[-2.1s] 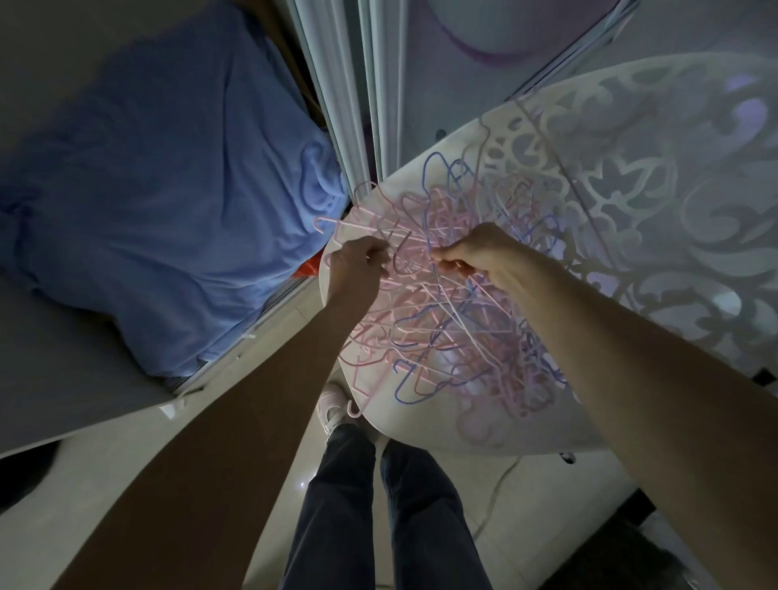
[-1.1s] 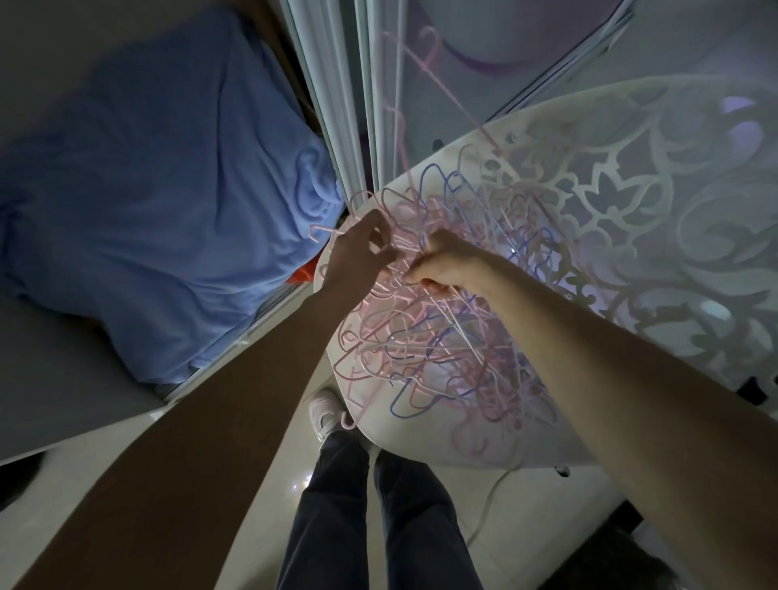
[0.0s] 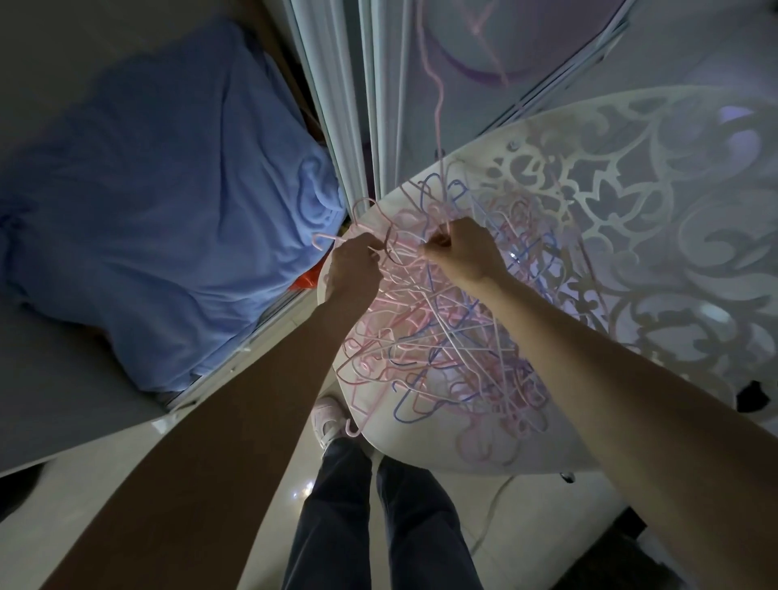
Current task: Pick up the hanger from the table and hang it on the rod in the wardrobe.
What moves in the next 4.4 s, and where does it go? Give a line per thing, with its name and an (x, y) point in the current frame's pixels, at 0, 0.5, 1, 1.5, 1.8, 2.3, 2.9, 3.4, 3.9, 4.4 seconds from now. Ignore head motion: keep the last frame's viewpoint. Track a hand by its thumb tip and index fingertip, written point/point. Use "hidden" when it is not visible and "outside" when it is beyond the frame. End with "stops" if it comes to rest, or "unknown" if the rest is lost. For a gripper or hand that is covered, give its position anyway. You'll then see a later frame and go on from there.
white wire hanger: (444, 319) (444, 319) (459, 323) (512, 339) (567, 362) (560, 363) (572, 345) (592, 337) (588, 346) hidden
pink wire hanger: (474, 170) (493, 208) (529, 182) (582, 217) (661, 211) (652, 235) (623, 248) (628, 253) (699, 238) (771, 256)
pink wire hanger: hidden hidden hidden (582, 269) (651, 280) (647, 317) (626, 329) (633, 345) (754, 294) outside
left hand: (363, 257)/(385, 251) (391, 275)/(383, 261) (420, 251)/(431, 262) (520, 217)/(535, 244) (585, 225)/(608, 256) (619, 282)/(639, 263) (629, 263)/(642, 232) (627, 206)/(649, 186) (615, 169)/(646, 134) unknown
right hand: (426, 243)/(444, 260) (461, 229)/(456, 250) (518, 206)/(503, 237) (568, 248)/(566, 288) (673, 276)/(641, 264) (645, 302)/(620, 305) (623, 268)/(599, 263) (637, 253)/(634, 271) (673, 209)/(694, 228) (701, 88)/(698, 57)

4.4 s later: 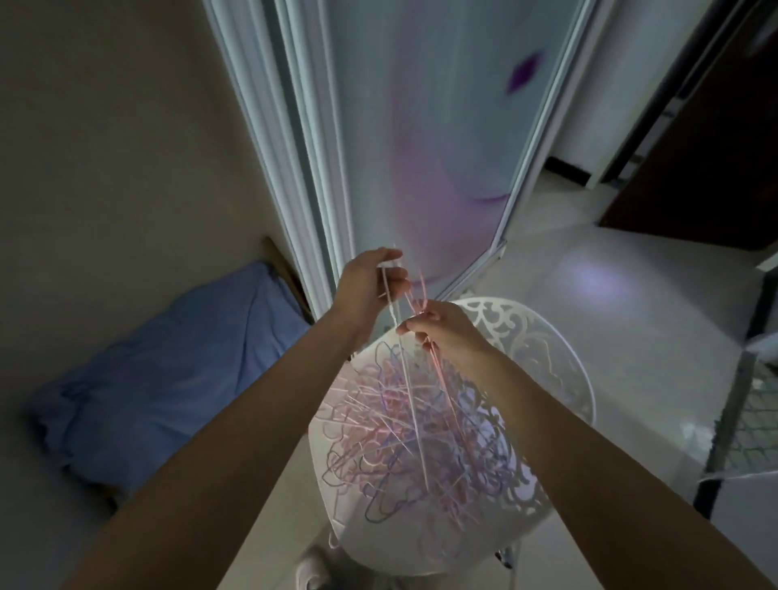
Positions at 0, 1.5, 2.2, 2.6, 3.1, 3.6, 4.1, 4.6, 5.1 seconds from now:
white wire hanger: (407, 371) outside outside outside outside outside outside outside outside
pink wire hanger: (438, 365) outside outside outside outside outside outside outside outside
pink wire hanger: (446, 377) outside outside outside outside outside outside outside outside
left hand: (389, 258)/(403, 257) outside outside outside outside outside outside outside outside
right hand: (409, 327)/(402, 323) outside outside outside outside outside outside outside outside

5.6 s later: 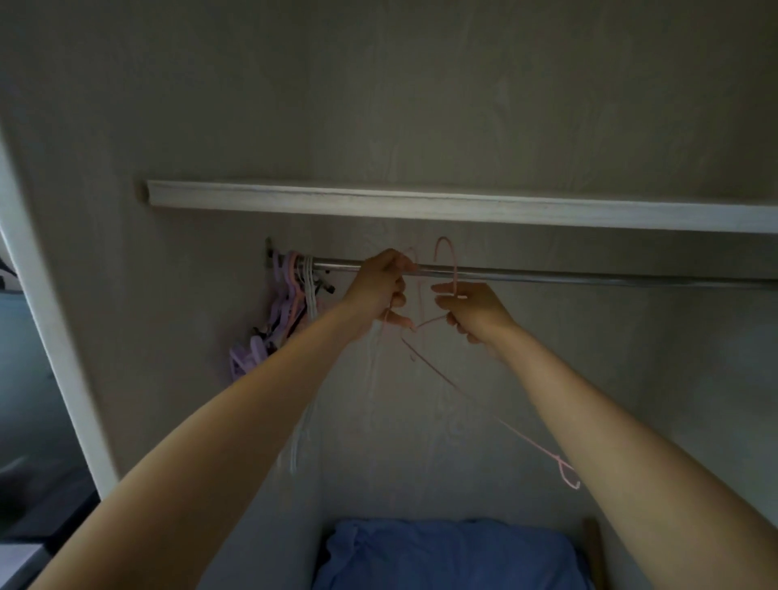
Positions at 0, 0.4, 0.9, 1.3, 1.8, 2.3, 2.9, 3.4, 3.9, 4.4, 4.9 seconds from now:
pink wire hanger: (399, 353) (442, 426) (443, 361) (419, 347) (435, 392) (432, 394) (397, 406) (371, 383) (351, 365) (370, 347) (333, 368)
pink wire hanger: (486, 371) (514, 389) (538, 397) (549, 405) (548, 418) (510, 423) (499, 403) (475, 384) (452, 377) (442, 365) (443, 364)
left hand: (401, 260)/(418, 272) (462, 305)/(455, 314) (426, 351)/(425, 348) (432, 335)/(428, 338) (431, 359)/(436, 354) (448, 372)/(444, 337) (436, 333)/(439, 341) unknown
right hand: (438, 296)/(430, 288) (473, 306)/(470, 325) (515, 308)/(496, 329) (526, 310)/(502, 341) (512, 336)/(493, 350) (477, 336)/(462, 337) (468, 318)/(450, 319) (457, 302)/(444, 306) (433, 304)/(423, 306) (430, 287)/(420, 293) (428, 281)/(420, 289)

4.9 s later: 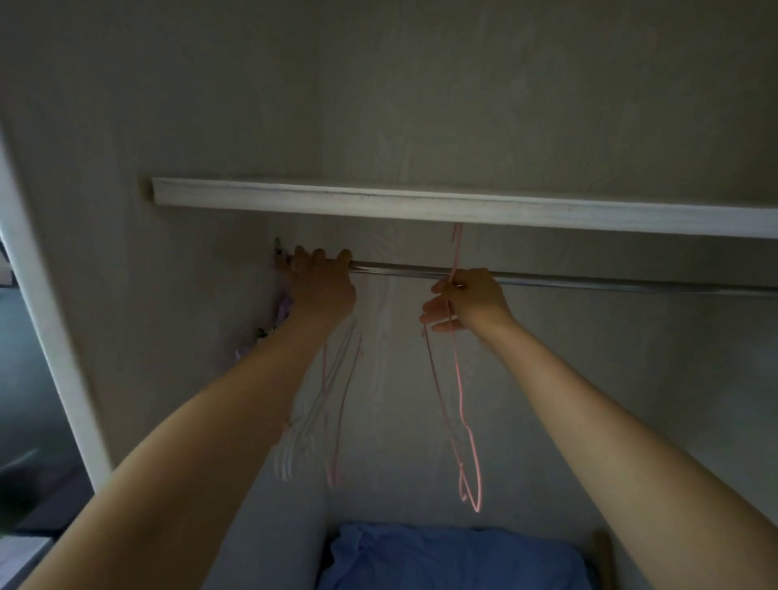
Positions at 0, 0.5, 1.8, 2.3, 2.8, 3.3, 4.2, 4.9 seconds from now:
pink wire hanger: (340, 371) (343, 365) (323, 373) (323, 373) (323, 373) (323, 373) hidden hidden
pink wire hanger: (453, 371) (439, 373) (376, 363) (335, 363) (338, 368) (333, 376) hidden hidden
left hand: (344, 282)/(344, 252) (353, 286)/(357, 256) (357, 286)/(368, 249) (353, 301)/(366, 253) (341, 302)/(345, 255) (353, 292)/(355, 258) outside outside
right hand: (440, 284)/(431, 292) (427, 287)/(417, 289) (412, 274)/(404, 248) (401, 308)/(397, 259) (397, 310)/(397, 258) (413, 310)/(411, 260) outside outside

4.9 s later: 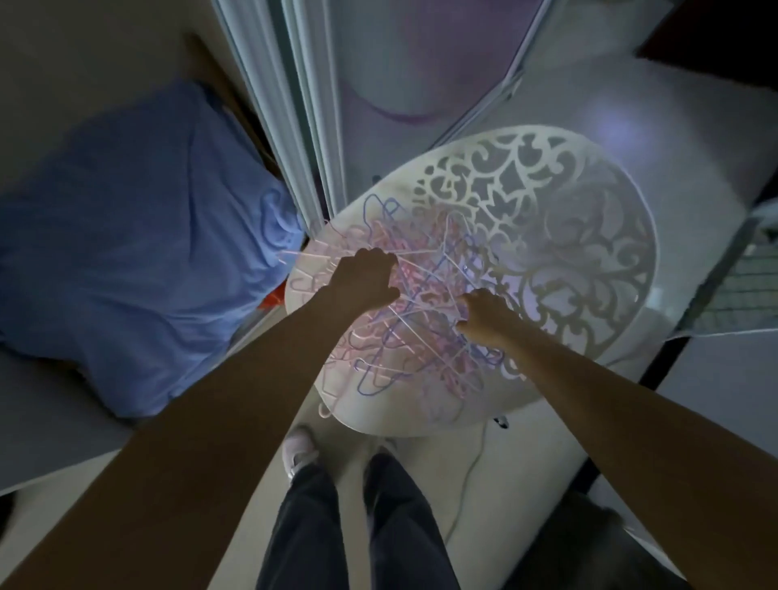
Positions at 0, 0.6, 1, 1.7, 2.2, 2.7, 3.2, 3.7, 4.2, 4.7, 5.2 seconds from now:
white wire hanger: (419, 298) (419, 298) (420, 300) (400, 284) (363, 296) (358, 287) (356, 301) (359, 307) (361, 317) (339, 318) (318, 314)
white wire hanger: (432, 322) (432, 322) (429, 319) (418, 309) (384, 329) (394, 332) (384, 344) (387, 347) (390, 349) (376, 349) (358, 355)
left hand: (396, 285)/(394, 256) (390, 294)/(395, 263) (395, 301)/(401, 250) (368, 282)/(358, 214) (336, 284)/(320, 195) (318, 305)/(325, 222) (324, 311)/(331, 245) (337, 322)/(307, 308) (360, 356)/(339, 310) (338, 344)/(325, 294) (331, 332)/(319, 288)
right hand: (453, 321)/(458, 296) (453, 321)/(448, 299) (457, 308)/(462, 305) (448, 286)/(463, 280) (437, 263)/(440, 272) (414, 291)/(428, 294) (413, 287)/(460, 300) (419, 300)/(461, 313) (426, 298)/(449, 316) (382, 326)/(388, 344) (373, 306)/(391, 326)

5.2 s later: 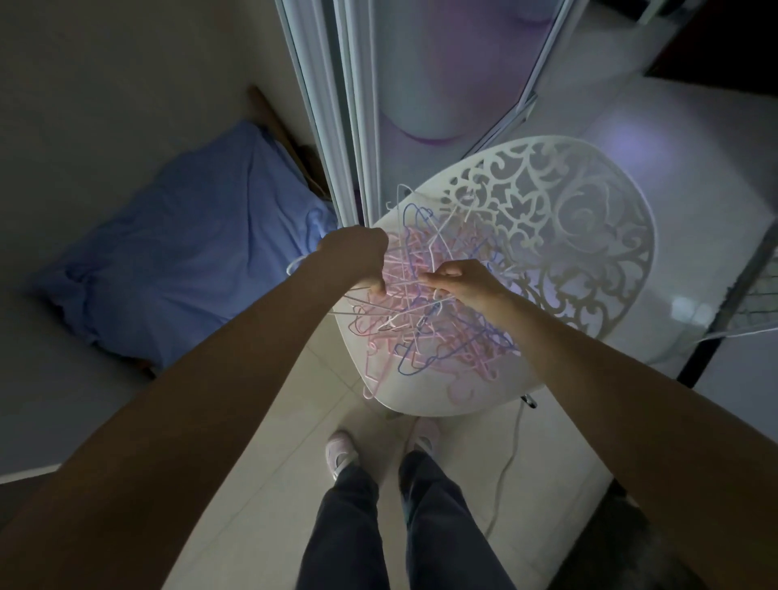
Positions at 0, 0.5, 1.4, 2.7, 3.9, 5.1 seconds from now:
white wire hanger: (383, 268) (372, 172) outside hidden hidden hidden
white wire hanger: (411, 298) (384, 229) (41, 205) outside outside outside
left hand: (386, 292)/(376, 262) (351, 213)/(337, 207) outside unknown
right hand: (416, 277)/(432, 289) (410, 186)/(413, 146) (54, 169)/(82, 151) outside unknown

